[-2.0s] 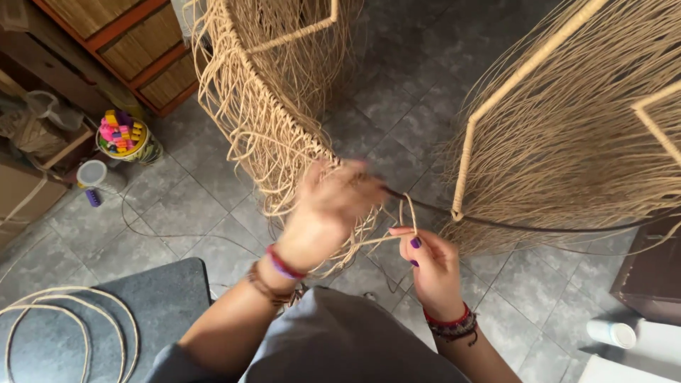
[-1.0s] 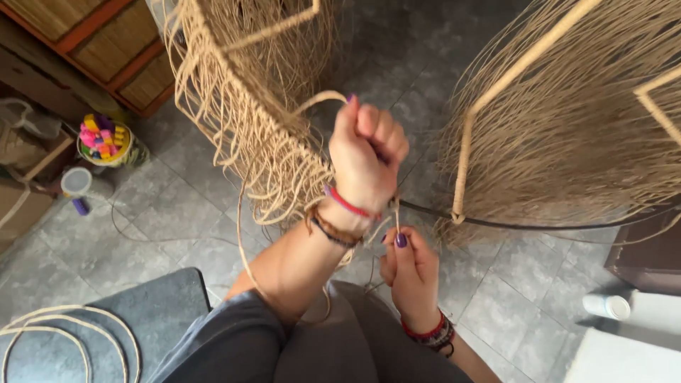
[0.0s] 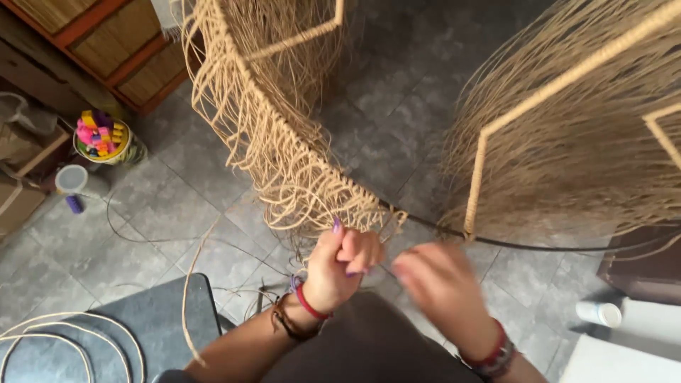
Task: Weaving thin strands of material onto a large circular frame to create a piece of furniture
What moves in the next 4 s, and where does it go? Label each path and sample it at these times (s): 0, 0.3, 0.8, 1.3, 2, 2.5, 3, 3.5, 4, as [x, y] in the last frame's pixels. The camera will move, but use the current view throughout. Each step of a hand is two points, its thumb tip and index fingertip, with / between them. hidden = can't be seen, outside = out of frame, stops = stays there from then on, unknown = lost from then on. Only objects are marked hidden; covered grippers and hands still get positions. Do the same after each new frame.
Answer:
circular frame with tan fringe: [309, 154] [318, 153] [326, 160] [250, 280] stops
thin tan strand: [335, 226] [325, 236] [374, 233] [401, 264] hidden hidden hidden hidden hidden
thin tan strand: [75, 332] [75, 332] [75, 332] [75, 332] [96, 378] outside [133, 345] [145, 374] [143, 372]
left hand: [343, 228]/[343, 265] [338, 240]/[337, 276] [378, 256]/[405, 232] [350, 295]/[351, 266] outside outside [236, 360]/[258, 363] outside outside
right hand: [392, 270]/[397, 257] [419, 219]/[420, 211] [425, 208]/[422, 194] [367, 300]/[354, 268] [220, 374]/[194, 367] outside [240, 357]/[215, 352] [262, 364]/[270, 373] outside

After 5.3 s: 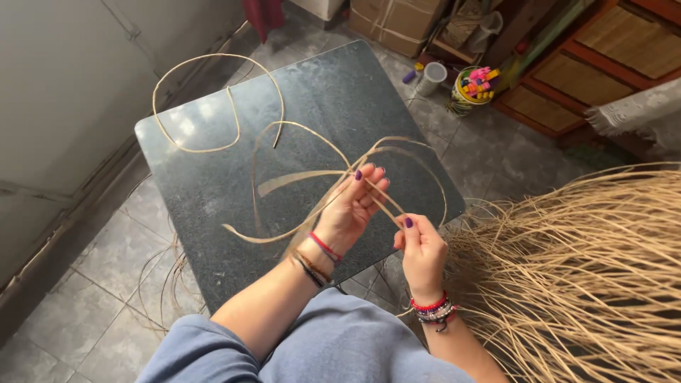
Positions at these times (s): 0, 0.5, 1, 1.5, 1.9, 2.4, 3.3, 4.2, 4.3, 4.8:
thin tan strand: [356, 176] [356, 198] [373, 216] [478, 273] [559, 347] outside outside outside outside outside
left hand: [358, 175]/[371, 167] [328, 162]/[331, 149] [360, 176]/[373, 168] [446, 228]/[462, 232] [518, 274]/[526, 285] [588, 375]/outside [584, 379]/outside outside outside outside
right hand: [410, 219]/[396, 222] [406, 224]/[397, 230] [408, 252]/[399, 261] [465, 300]/[449, 299] [515, 365]/[492, 361] outside outside outside outside outside

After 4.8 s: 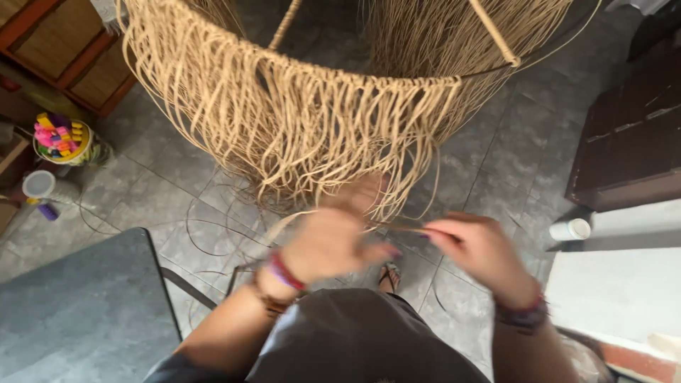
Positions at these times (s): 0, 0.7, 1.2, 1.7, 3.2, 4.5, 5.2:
thin tan strand: [404, 227] [494, 192] [452, 166] [433, 140] [503, 81] [495, 90] [482, 109]
left hand: [391, 237]/[385, 186] [501, 204]/[491, 185] [375, 171]/[378, 165] [337, 159]/[339, 154] [535, 86]/[533, 88] [550, 112]/[525, 103] [463, 110]/[460, 107]
right hand: [435, 233]/[431, 235] [498, 190]/[496, 196] [522, 170]/[525, 183] [524, 130]/[528, 140] [512, 107]/[501, 114] [493, 95]/[485, 103] [488, 114]/[480, 124]

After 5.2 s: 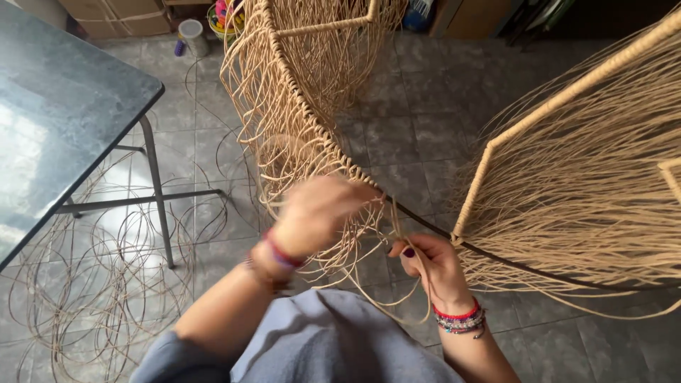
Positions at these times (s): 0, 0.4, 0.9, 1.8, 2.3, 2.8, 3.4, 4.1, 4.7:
circular frame with tan fringe: [314, 128] [314, 128] [314, 128] [314, 128] [314, 128] [314, 128] [308, 109] [311, 97] [296, 72]
thin tan strand: [388, 229] [387, 222] [395, 213] [362, 103] [347, 69] [353, 197] [333, 200] [316, 175] [315, 183]
left hand: [347, 198]/[355, 198] [362, 213]/[376, 210] [357, 205]/[373, 189] [383, 112]/[367, 148] [358, 66]/[351, 104] [327, 165]/[340, 204] [320, 195]/[310, 225] [303, 157]/[316, 147] [314, 121]/[320, 104]
right hand: [406, 246]/[393, 248] [399, 239]/[382, 241] [401, 240]/[382, 251] [385, 233]/[384, 227] [368, 234]/[363, 264] [357, 241]/[352, 256] [380, 200]/[385, 195] [381, 187]/[391, 186] [396, 201]/[406, 205]

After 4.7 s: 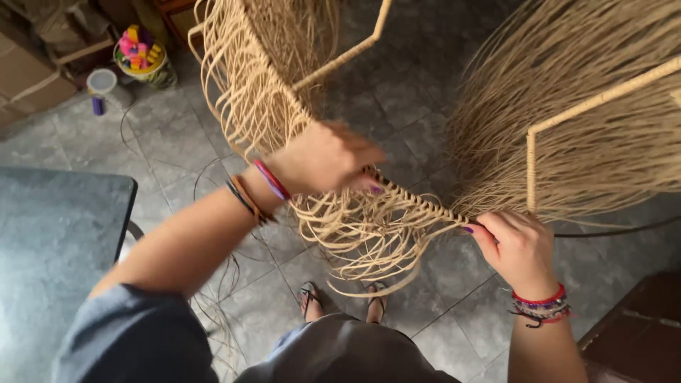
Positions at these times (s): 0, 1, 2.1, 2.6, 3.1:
circular frame with tan fringe: [319, 133] [338, 153] [351, 146] stops
left hand: [387, 195]/[376, 169] [450, 218]/[432, 206] [361, 232]/[326, 216] outside outside
right hand: [470, 226]/[478, 224] [467, 229]/[474, 225] [464, 226]/[472, 186] outside outside

